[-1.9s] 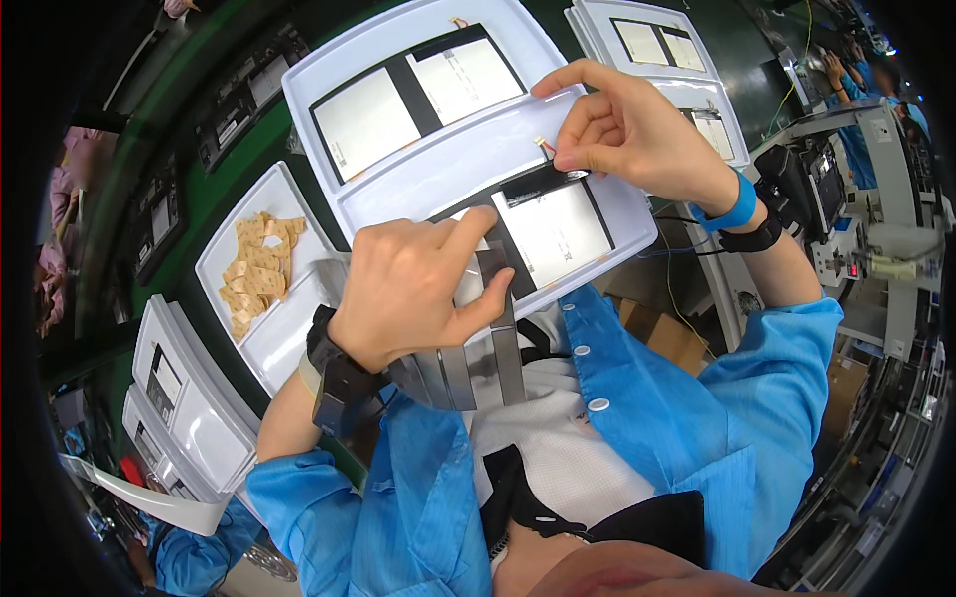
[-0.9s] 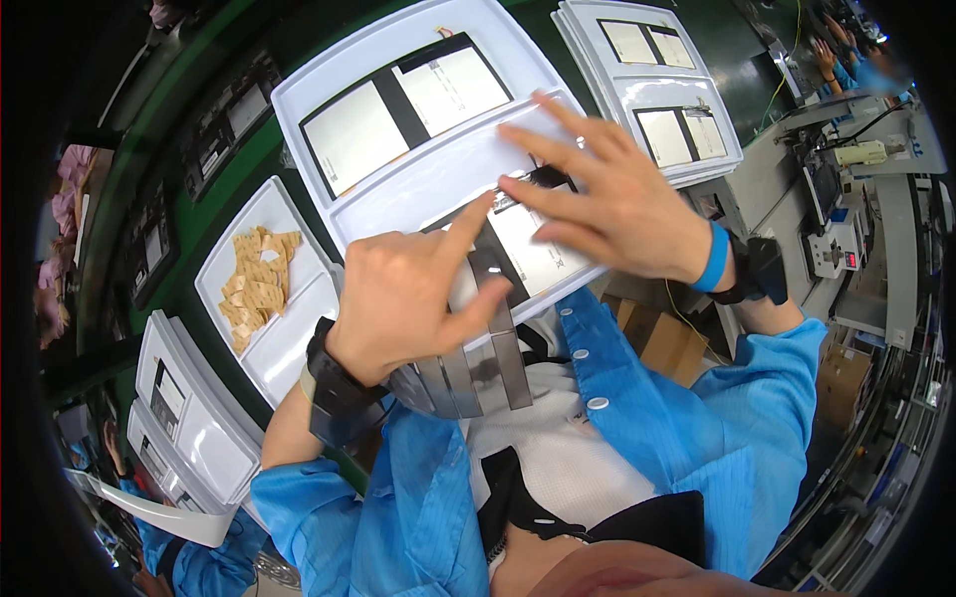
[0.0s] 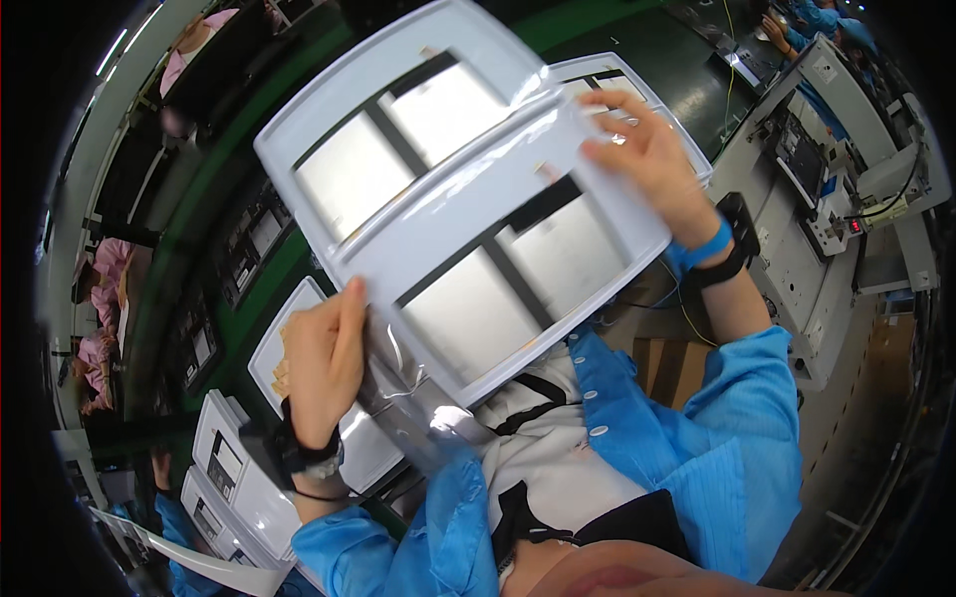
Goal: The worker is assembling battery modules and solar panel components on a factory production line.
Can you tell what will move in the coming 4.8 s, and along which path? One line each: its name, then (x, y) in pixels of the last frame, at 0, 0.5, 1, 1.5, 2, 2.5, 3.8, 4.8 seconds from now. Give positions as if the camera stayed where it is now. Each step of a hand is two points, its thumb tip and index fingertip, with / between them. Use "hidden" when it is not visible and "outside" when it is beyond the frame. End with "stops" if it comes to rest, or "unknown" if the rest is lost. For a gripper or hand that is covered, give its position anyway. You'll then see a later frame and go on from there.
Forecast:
sheet of black tape strips: (418, 396) (461, 349) (463, 345) (473, 340) (469, 336) (456, 326) (474, 311) (443, 285)
white tray with two batteries: (463, 201) (618, 128) (615, 139) (623, 151) (617, 164) (622, 167) (604, 149) (604, 149)
black tape strip: (541, 204) (662, 136) (662, 147) (668, 162) (665, 176) (665, 178) hidden hidden
black tape strip: hidden hidden hidden hidden hidden (520, 323) (451, 216) (469, 164)
left hand: (362, 285)/(357, 329) (457, 252)/(442, 275) (458, 251)/(444, 272) (463, 247)/(448, 270) (459, 244)/(447, 266) (432, 260)/(436, 250) (429, 241)/(420, 221) (454, 205)/(434, 180)
right hand: (590, 148)/(580, 106) (684, 120)/(677, 102) (676, 126)/(677, 117) (682, 137)/(684, 138) (684, 158)/(685, 151) (684, 161)/(682, 148) (447, 219)/(414, 169) (463, 132)/(456, 117)

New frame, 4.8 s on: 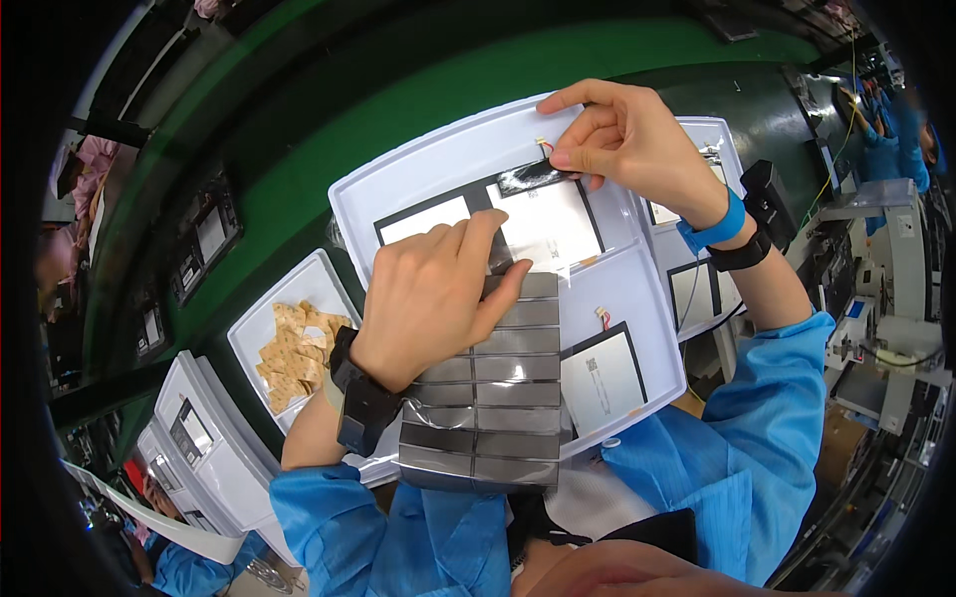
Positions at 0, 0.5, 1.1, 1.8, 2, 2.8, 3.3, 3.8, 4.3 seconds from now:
sheet of black tape strips: (481, 381) (492, 379) (495, 388) (523, 449) (533, 488) (553, 488) (563, 486) (519, 460) (524, 447)
white tray with two batteries: (505, 284) (505, 284) (505, 284) (505, 284) (505, 284) (505, 284) (505, 284) (505, 284) (558, 281)
black tape strip: (535, 176) (536, 176) (539, 166) (545, 152) (547, 148) (547, 148) (547, 148) (547, 148) (565, 146)
black tape strip: hidden hidden hidden (481, 350) (618, 324) (609, 334) (626, 329) (616, 329) (624, 320)
left hand: (516, 265)/(498, 220) (520, 264)/(500, 183) (536, 261)/(512, 191) (502, 346)/(485, 320) (519, 406)/(513, 393) (559, 408)/(597, 347) (566, 408)/(589, 345) (467, 415)/(440, 351) (460, 388)/(411, 330)
right hand: (556, 156)/(548, 122) (554, 164)/(556, 118) (602, 190)/(586, 156) (543, 327)/(522, 277) (655, 318)/(658, 241) (634, 318)/(639, 249) (639, 357)/(625, 325) (651, 361)/(640, 319) (670, 286)/(673, 228)

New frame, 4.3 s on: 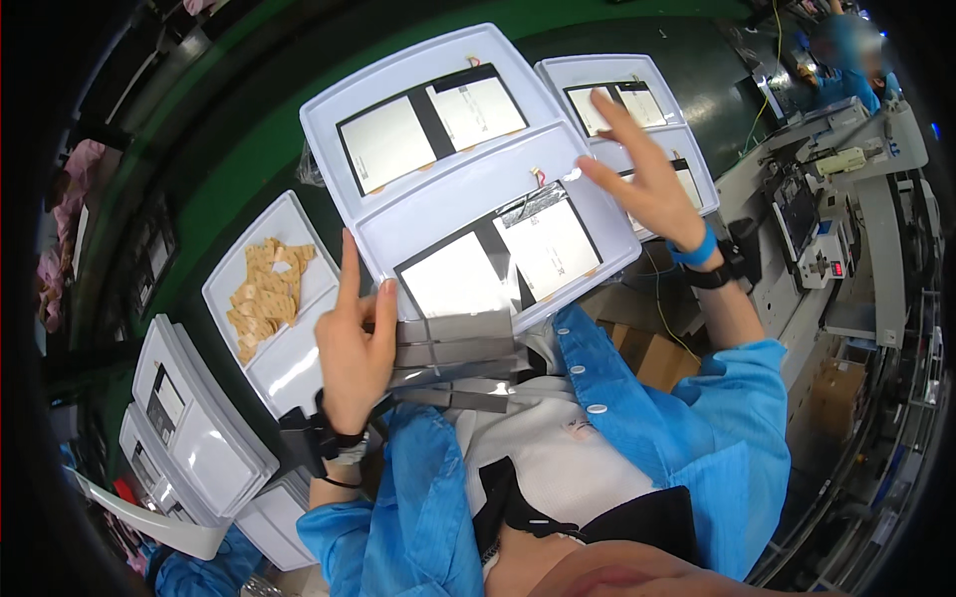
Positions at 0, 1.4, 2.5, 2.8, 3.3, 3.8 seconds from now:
sheet of black tape strips: (456, 355) (515, 310) (375, 328) (373, 327) (381, 337) (310, 296)
clear backing film: hidden hidden (336, 275) (355, 289) (337, 277) (197, 128)
white tray with two batteries: (471, 187) (623, 143) (498, 153) stops
black tape strip: (465, 76) (638, 83) (620, 76) (612, 74) stops
black tape strip: (532, 204) (666, 166) hidden hidden hidden hidden
left hand: (385, 291)/(339, 237) (482, 244)/(492, 236) (275, 307)/(294, 275) (278, 329)/(293, 304) (262, 297)/(274, 246) (175, 237)/(199, 127)
right hand: (578, 174)/(569, 122) (684, 141)/(683, 116) (432, 151)/(418, 133) (381, 232)/(362, 187) (325, 76)/(271, 159) (350, 252)/(337, 214)

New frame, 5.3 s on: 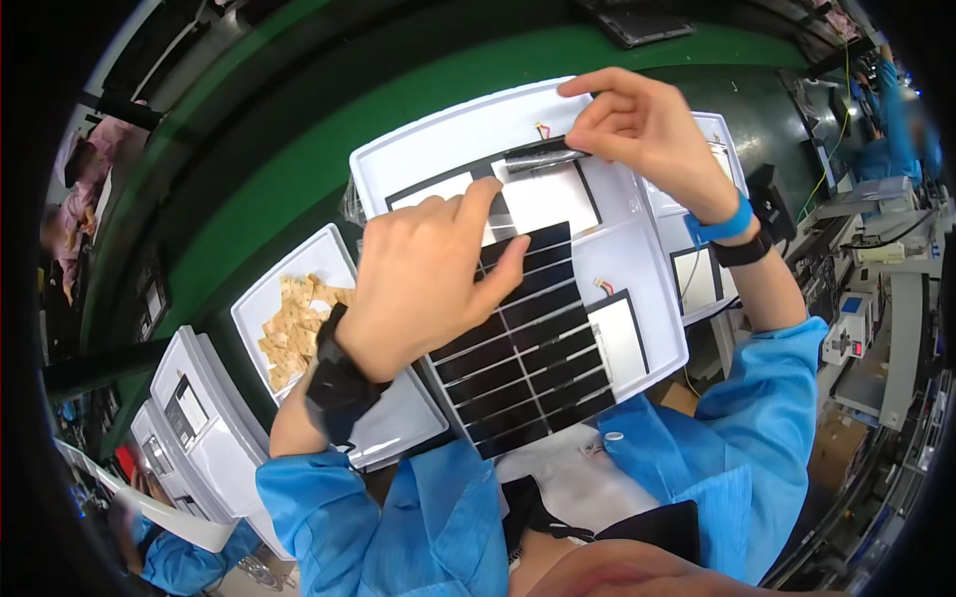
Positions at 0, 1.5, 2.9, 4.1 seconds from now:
sheet of black tape strips: (515, 340) (507, 337) (513, 387) (424, 426)
black tape strip: hidden hidden (443, 272) (587, 299)
left hand: (503, 242)/(487, 202) (508, 236)/(482, 168) (465, 285)/(435, 251) (529, 361)/(559, 319)
right hand: (583, 139)/(574, 99) (548, 181)/(528, 138) (522, 260)/(517, 207) (611, 292)/(615, 240)

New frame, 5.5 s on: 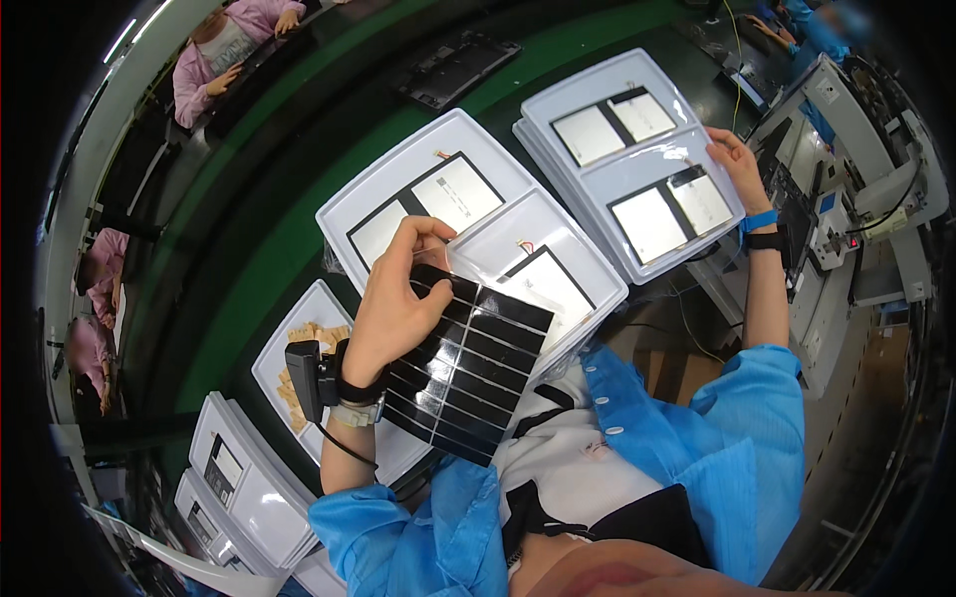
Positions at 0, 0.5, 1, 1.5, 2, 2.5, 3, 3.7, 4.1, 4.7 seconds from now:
sheet of black tape strips: (460, 363) (490, 311) (487, 317) (508, 332) (521, 333) (504, 345) (502, 350) (498, 344) (494, 318) (447, 312)
white tray with two batteries: (632, 161) (616, 184) (612, 177) stops
black tape strip: (627, 94) (610, 123) stops
black tape strip: (686, 176) (663, 194) stops
black tape strip: hidden hidden (482, 206) (453, 243) (443, 229) (447, 177) (444, 171) (439, 171) hidden hidden
black tape strip: hidden hidden (409, 243) hidden hidden hidden hidden hidden hidden (371, 248)
left hand: (443, 281)/(447, 238) (427, 255)/(418, 226) (394, 256)/(391, 268) (450, 268)/(433, 257) (464, 265)/(430, 244) (452, 241)/(417, 214) (455, 242)/(419, 178) (453, 239)/(413, 199) (437, 232)/(400, 183) (381, 273)/(358, 262)
right hand: (705, 147)/(698, 131) (679, 172)/(678, 159) (500, 223)/(478, 172) (475, 245)/(447, 198) (481, 185)/(453, 160) (458, 152)/(446, 129) (455, 153)/(449, 133) (456, 170)/(438, 140) (460, 214)/(430, 169) (399, 231)/(382, 176)

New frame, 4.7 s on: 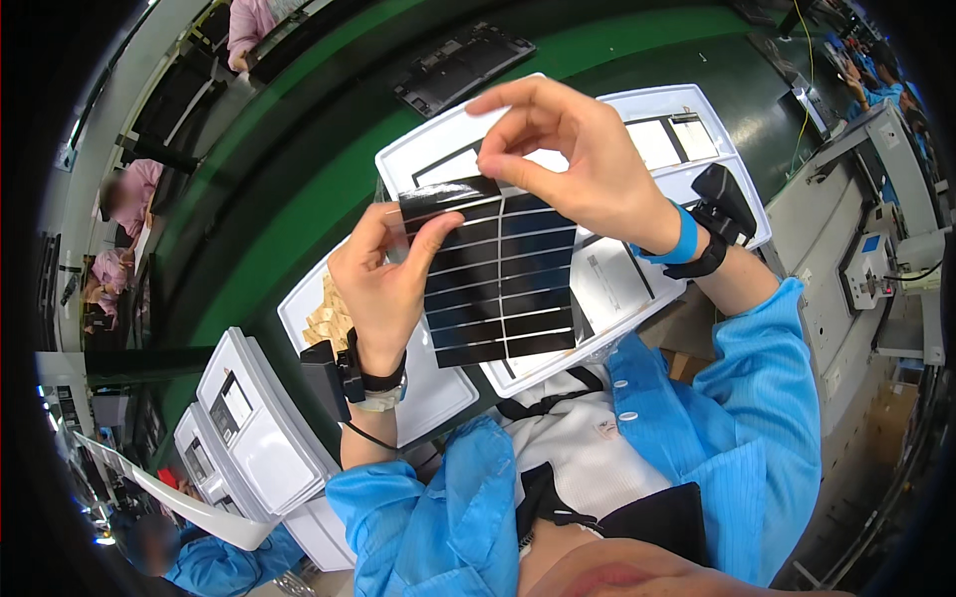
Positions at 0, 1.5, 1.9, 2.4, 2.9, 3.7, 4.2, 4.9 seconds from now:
sheet of black tape strips: (497, 276) (523, 400) (521, 403) (468, 365) (490, 267) (516, 217) stops
white tray with two batteries: (530, 231) (530, 231) (530, 231) (527, 228) (706, 158) (685, 186) (682, 171) (682, 171)
black tape strip: hidden (519, 136) (519, 136) (528, 127) (721, 78) (691, 121) hidden hidden
black tape strip: (448, 193) (591, 246) (577, 248) (589, 243) (768, 197) (735, 204) hidden hidden
silver battery with black edging: (230, 407) (230, 407) (230, 407) (230, 407) (230, 407) (230, 407) (230, 407) (196, 378)
left hand: (452, 222)/(428, 207) (550, 309)/(565, 257) (545, 306)/(535, 271) (431, 265)/(413, 286) (461, 128)/(478, 141) (411, 116)/(376, 74) (334, 175)/(319, 159) (212, 381)/(186, 387)
right hand: (487, 179)/(476, 119) (605, 230)/(594, 163) (627, 258)/(604, 227) (641, 202)/(642, 184) (782, 164)/(774, 140) (746, 170)/(747, 166) (744, 112)/(727, 88) (339, 118)/(326, 106)

